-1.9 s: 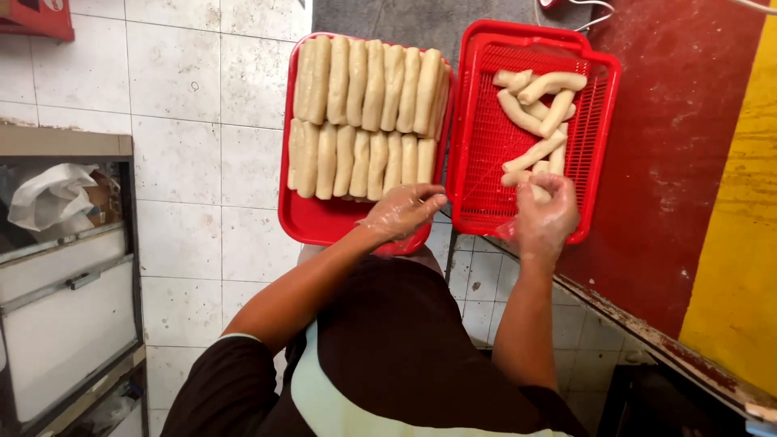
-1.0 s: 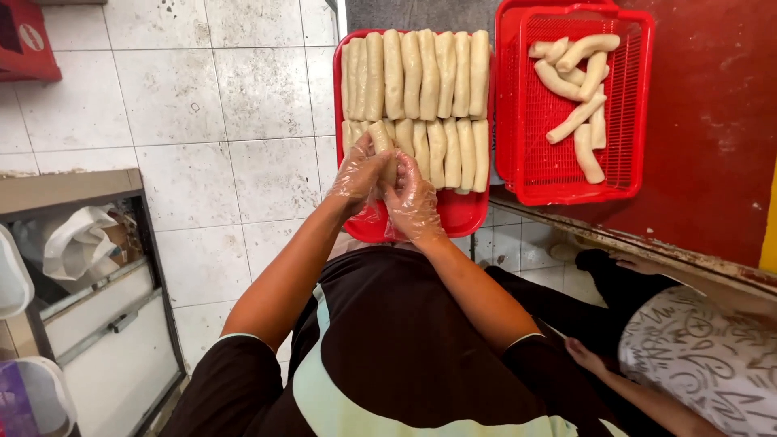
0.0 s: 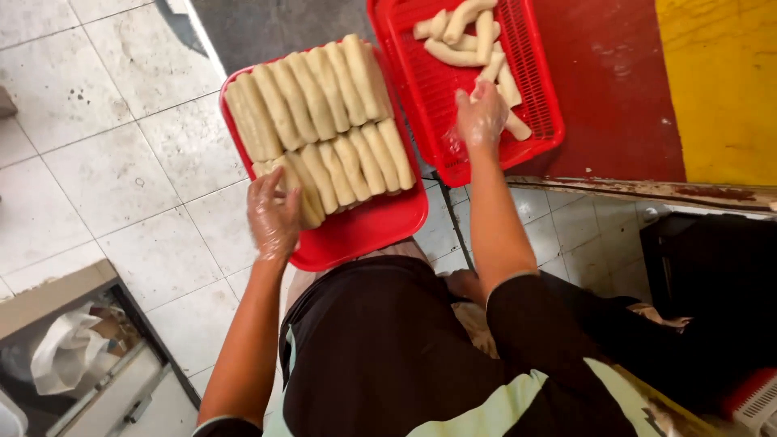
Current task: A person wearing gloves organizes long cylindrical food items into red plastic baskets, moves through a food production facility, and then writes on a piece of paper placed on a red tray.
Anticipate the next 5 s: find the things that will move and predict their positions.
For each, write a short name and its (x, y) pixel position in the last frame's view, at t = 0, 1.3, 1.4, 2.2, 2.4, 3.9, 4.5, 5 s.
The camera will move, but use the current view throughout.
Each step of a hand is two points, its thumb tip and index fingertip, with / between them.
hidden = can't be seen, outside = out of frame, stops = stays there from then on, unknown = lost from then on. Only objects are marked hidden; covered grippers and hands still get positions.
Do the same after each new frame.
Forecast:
slender pale dough roll: (488, 75) (308, 181) (304, 177) (318, 177) (318, 177) hidden hidden hidden
slightly bent dough roll: (515, 124) (515, 124) (515, 124) (490, 104) (472, 112) (323, 174) (323, 174) hidden
straight pale dough roll: (507, 83) (507, 83) (507, 83) (507, 83) (507, 83) (486, 99) (342, 170) (350, 169)
left hand: (297, 188)/(280, 168) (292, 182)/(274, 168) (290, 183)/(274, 168) (322, 183)/(302, 151) (322, 183)/(302, 151) (347, 182)/(324, 144) (350, 213)/(316, 146) (371, 209)/(347, 147)
right hand: (457, 91)/(476, 84) (302, 195)/(308, 159) (299, 192)/(303, 155) (477, 127)/(501, 109) (463, 117)/(480, 95) (472, 102)/(493, 91) (336, 178)/(339, 148) (438, 56)/(443, 54)

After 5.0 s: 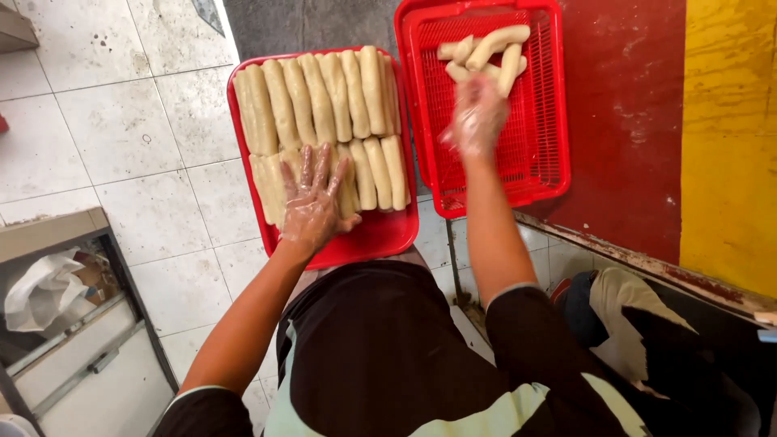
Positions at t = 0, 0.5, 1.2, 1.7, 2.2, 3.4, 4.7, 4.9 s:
pale dough roll: (509, 69) (521, 62) (354, 185) (357, 178) hidden hidden hidden hidden
long curved dough roll: (495, 41) (495, 41) (495, 41) (495, 42) (505, 67) (375, 170) stops
curved dough roll: (463, 75) (463, 75) (463, 75) (463, 75) (463, 75) (466, 84) (391, 170) (391, 170)
left hand: (359, 223)/(346, 158) (349, 225)/(355, 174) (360, 232)/(353, 163) (368, 219)/(368, 169) (369, 216)/(362, 166) (398, 200)/(387, 158) (392, 202)/(366, 140) (392, 195)/(363, 139)
right hand: (457, 84)/(463, 82) (512, 62)/(516, 72) (357, 182)/(354, 159) (478, 39)/(498, 48) (491, 66)/(474, 42) (462, 97)/(477, 78) (466, 94)/(480, 74) (479, 84)/(489, 72)

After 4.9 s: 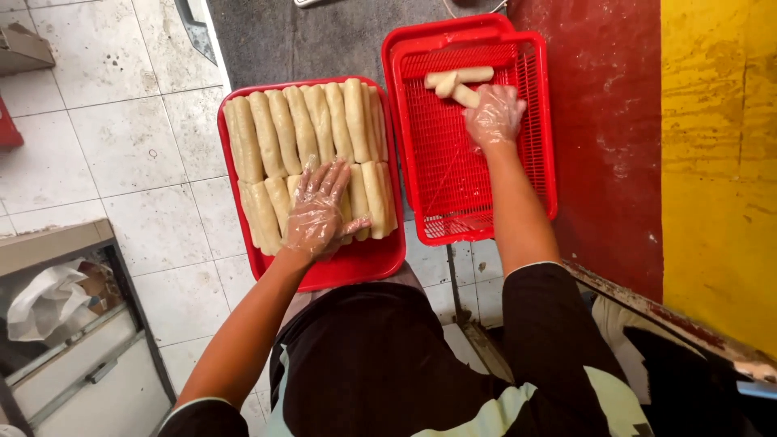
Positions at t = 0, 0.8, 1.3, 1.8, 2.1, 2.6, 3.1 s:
hooked dough roll: (471, 97) (462, 100) (464, 180) (352, 197) (280, 157) (234, 133) (233, 137)
straight pale dough roll: (463, 76) (447, 133) (436, 170) (296, 167) (239, 137) (240, 131) (228, 134)
left hand: (375, 224)/(348, 168) (373, 213)/(347, 171) (422, 195)/(416, 178) (323, 165)/(304, 142) (259, 142)/(240, 126) (261, 135)/(240, 119) (265, 158)/(235, 119)
right hand: (468, 111)/(479, 100) (460, 124)/(473, 109) (447, 182)/(455, 175) (374, 193)/(374, 166) (303, 157)/(309, 115) (253, 139)/(262, 96) (271, 140)/(274, 125)

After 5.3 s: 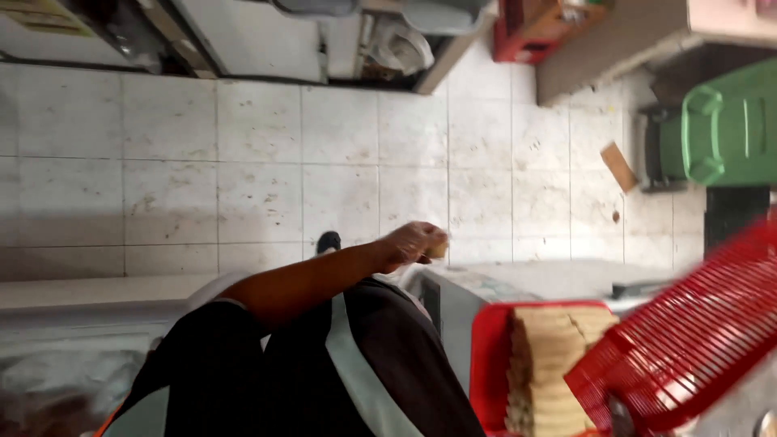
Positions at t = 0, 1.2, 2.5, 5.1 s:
red perforated plastic basket: (686, 346) outside outside outside
small dough scrap: (437, 248) (126, 185) outside hidden
left hand: (447, 234)/(449, 240) (78, 166)/(88, 174) outside unknown
right hand: (600, 415)/(595, 408) outside outside outside

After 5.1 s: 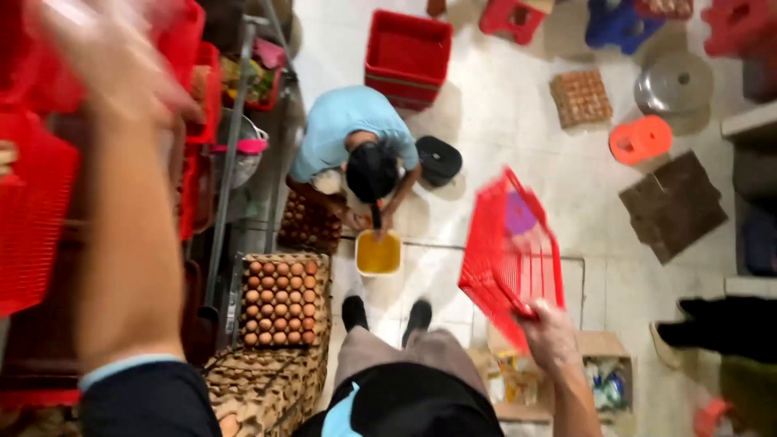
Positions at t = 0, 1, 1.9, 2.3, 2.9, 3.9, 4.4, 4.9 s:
red perforated plastic basket: (512, 257) (537, 198) (676, 142) (694, 124) (776, 60) outside stops
left hand: (191, 14)/(157, 17) (555, 196)/(533, 184) (745, 144)/(736, 131) (767, 113)/(746, 97) outside outside outside outside
right hand: (513, 312)/(514, 304) (628, 218)/(625, 202) outside outside outside outside outside outside

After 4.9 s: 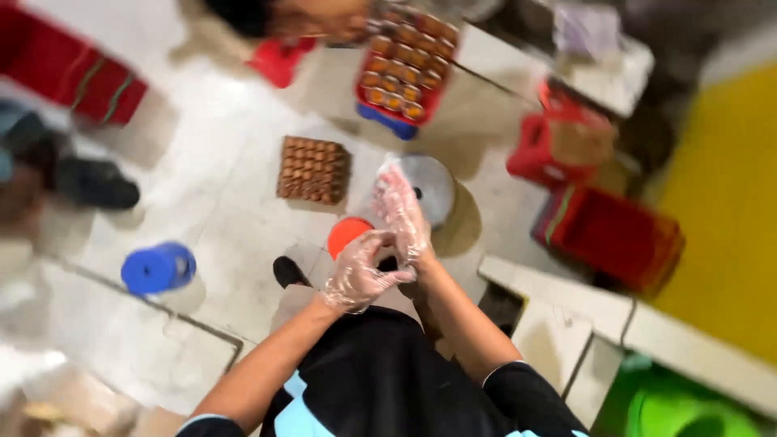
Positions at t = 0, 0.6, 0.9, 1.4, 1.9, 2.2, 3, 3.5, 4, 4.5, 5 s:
left hand: (417, 277)/(397, 235) (35, 352)/(30, 358) outside outside outside outside outside outside outside outside outside
right hand: (387, 193)/(394, 169) outside outside outside outside outside outside outside outside outside outside

